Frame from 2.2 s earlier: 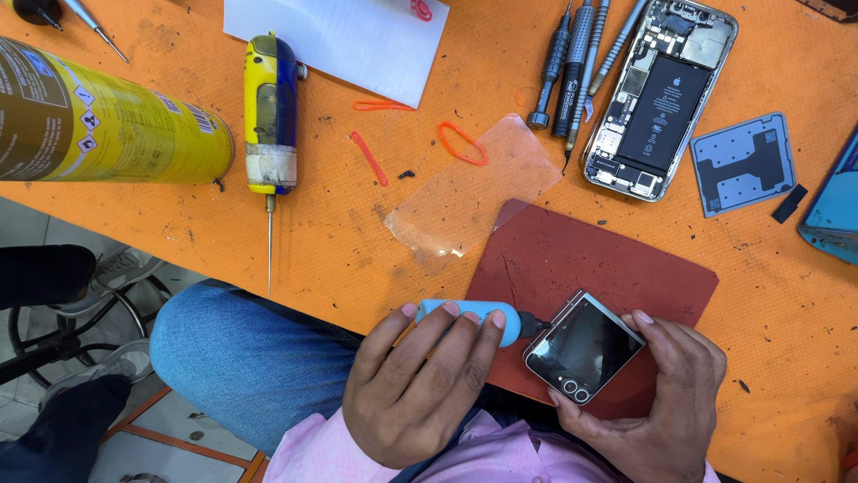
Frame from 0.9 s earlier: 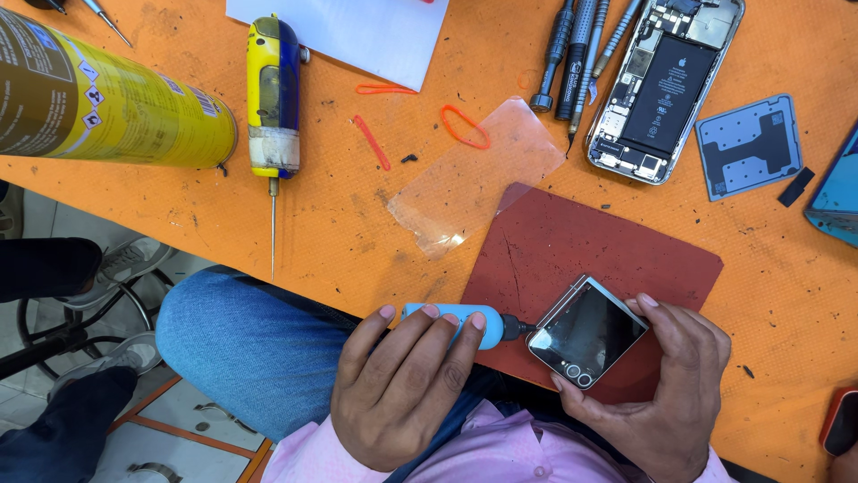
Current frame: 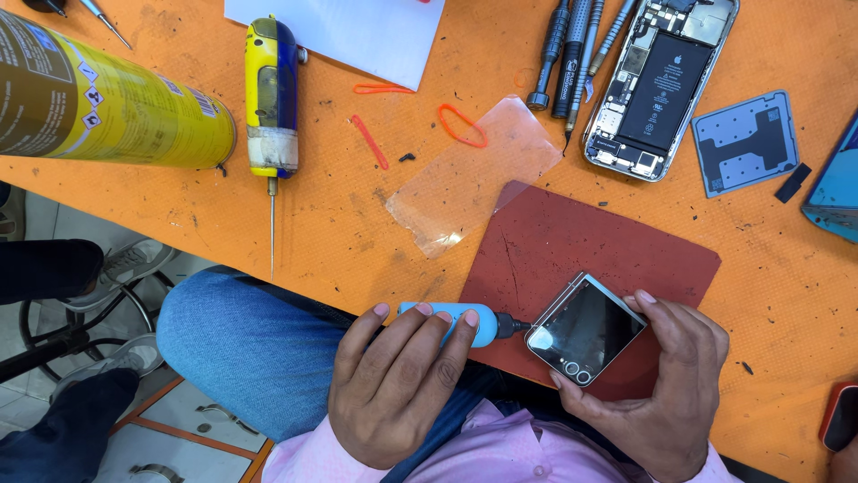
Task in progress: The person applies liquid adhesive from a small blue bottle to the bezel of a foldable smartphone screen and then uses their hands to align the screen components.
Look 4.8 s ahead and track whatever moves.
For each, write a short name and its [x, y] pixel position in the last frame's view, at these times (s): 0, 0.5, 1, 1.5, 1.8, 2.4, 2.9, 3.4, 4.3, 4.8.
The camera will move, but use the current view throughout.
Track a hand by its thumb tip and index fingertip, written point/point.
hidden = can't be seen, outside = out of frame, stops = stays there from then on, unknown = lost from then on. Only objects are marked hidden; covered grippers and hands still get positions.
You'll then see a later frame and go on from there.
small blue bottle with black nozzle: [460, 323] [470, 313] [447, 337] [343, 218] stops
left hand: [452, 349]/[470, 317] [465, 341]/[483, 308] [420, 354]/[433, 318] [368, 230]/[315, 193] [383, 290]/[292, 268] [560, 302]/[560, 283] [556, 297]/[559, 282] [554, 296]/[556, 284] [572, 293]/[567, 280] [575, 294]/[570, 279]
right hand: [560, 370]/[643, 296] [558, 370]/[644, 296] [558, 371]/[643, 297] [557, 369]/[641, 294] [556, 370]/[637, 293] [551, 377]/[612, 292] stops

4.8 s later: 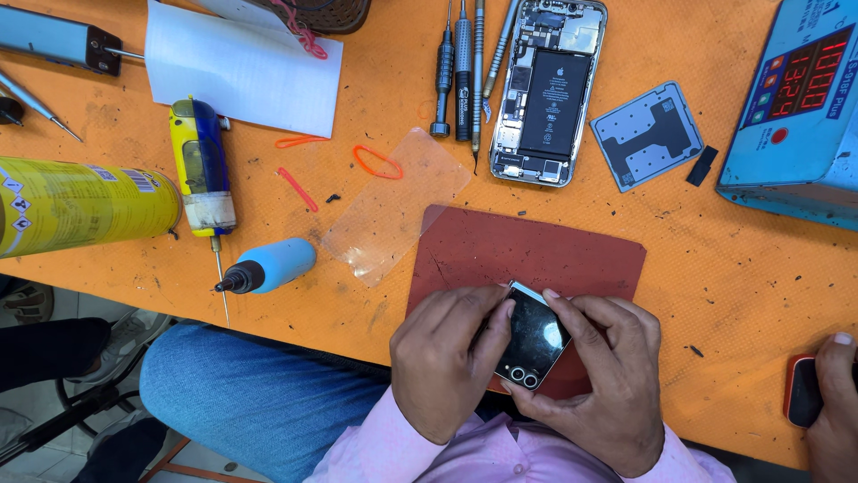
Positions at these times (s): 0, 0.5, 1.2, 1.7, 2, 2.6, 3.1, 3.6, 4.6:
left hand: [506, 307]/[499, 293] [501, 342]/[500, 309] [481, 330]/[478, 319] [492, 358]/[488, 323] [483, 358]/[482, 333] [473, 341]/[474, 322] [489, 353]/[487, 328] [502, 347]/[504, 303] [498, 304]/[496, 289]

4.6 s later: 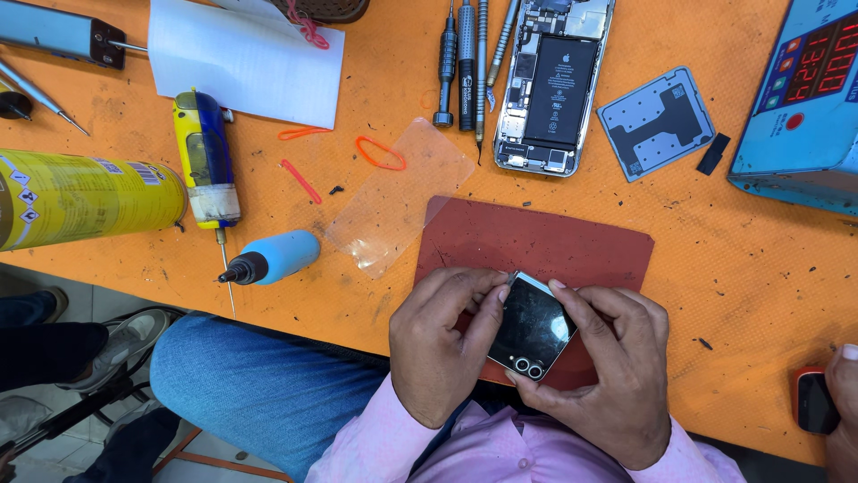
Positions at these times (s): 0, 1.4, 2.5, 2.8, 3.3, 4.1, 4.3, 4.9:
left hand: [500, 293]/[498, 278] [480, 334]/[477, 318] [487, 342]/[479, 322] [496, 367]/[495, 324] [488, 343]/[481, 322] [452, 330]/[448, 316] [469, 329]/[463, 314] [479, 323]/[469, 317]
right hand: [519, 374]/[556, 290] [521, 373]/[558, 289] [522, 371]/[558, 290] [523, 374]/[556, 291] [520, 383]/[556, 288] [496, 354]/[539, 283] [510, 359]/[547, 285] [511, 360]/[554, 285]

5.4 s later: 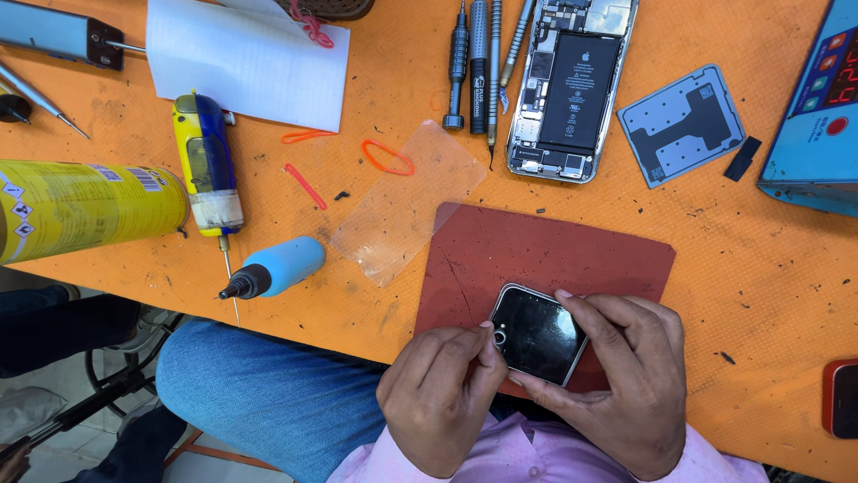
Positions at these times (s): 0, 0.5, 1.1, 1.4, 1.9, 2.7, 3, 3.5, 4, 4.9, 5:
small blue bottle with black nozzle: [277, 267] [277, 267] [277, 267] [277, 267] [277, 267] [280, 266] [393, 327] [424, 329] [426, 337] [406, 372] [409, 372]
folded flip smartphone with black cover screen: [538, 334] [538, 334] [540, 337] [541, 337] [538, 336] [543, 348] [545, 350] [541, 348] stops
left hand: [487, 336]/[481, 330] [492, 341]/[485, 326] [498, 333]/[493, 314] [500, 333]/[495, 314] [497, 339]/[492, 321] [299, 277]/[245, 251] [387, 355]/[384, 320] [434, 358]/[442, 333] [434, 365]/[446, 342] [411, 392]/[426, 377] [417, 394]/[429, 377]

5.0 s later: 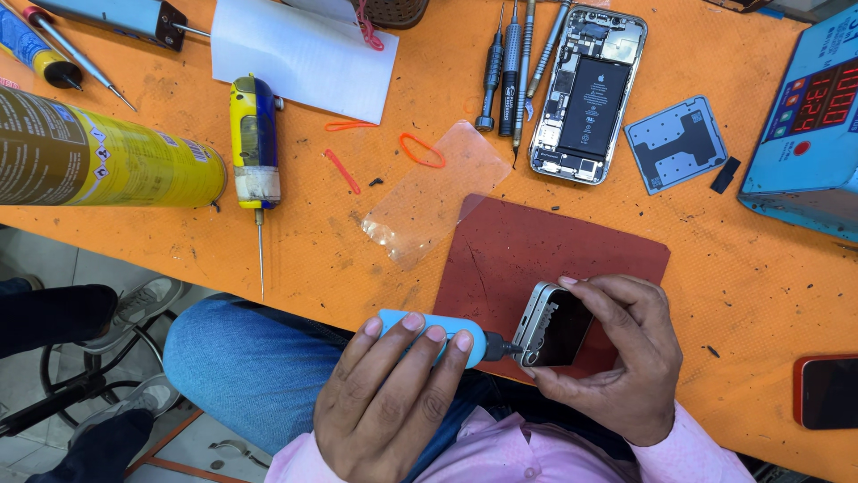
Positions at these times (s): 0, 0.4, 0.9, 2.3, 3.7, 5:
small blue bottle with black nozzle: [442, 337] [432, 327] [459, 287] [337, 241] stops
left hand: [445, 361]/[463, 340] [432, 355]/[447, 326] [463, 318]/[474, 285] [517, 323]/[506, 299] [523, 321]/[527, 283] [516, 288]/[519, 269]

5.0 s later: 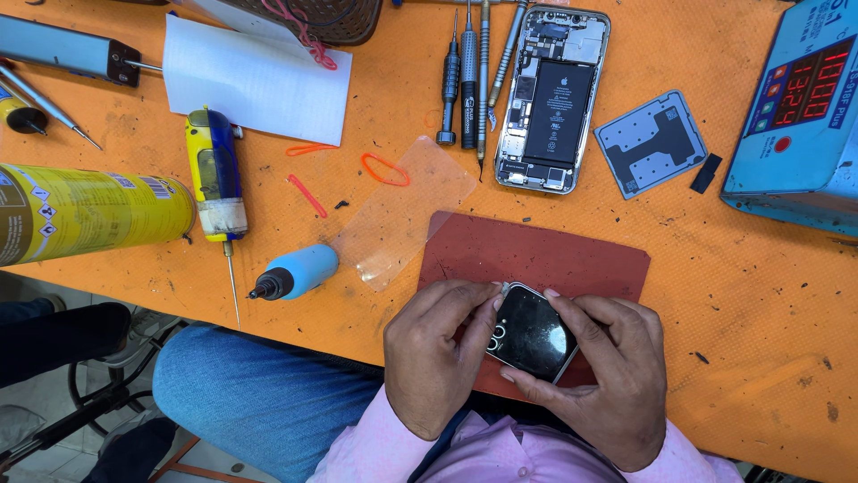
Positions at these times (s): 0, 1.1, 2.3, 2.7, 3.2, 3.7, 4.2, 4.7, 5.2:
left hand: [492, 306]/[493, 286] [485, 336]/[487, 314] [479, 325]/[477, 307] [482, 328]/[479, 308] [492, 333]/[495, 311] [503, 315]/[501, 296] [497, 317]/[497, 298] [492, 309]/[491, 294] [490, 308]/[491, 292]

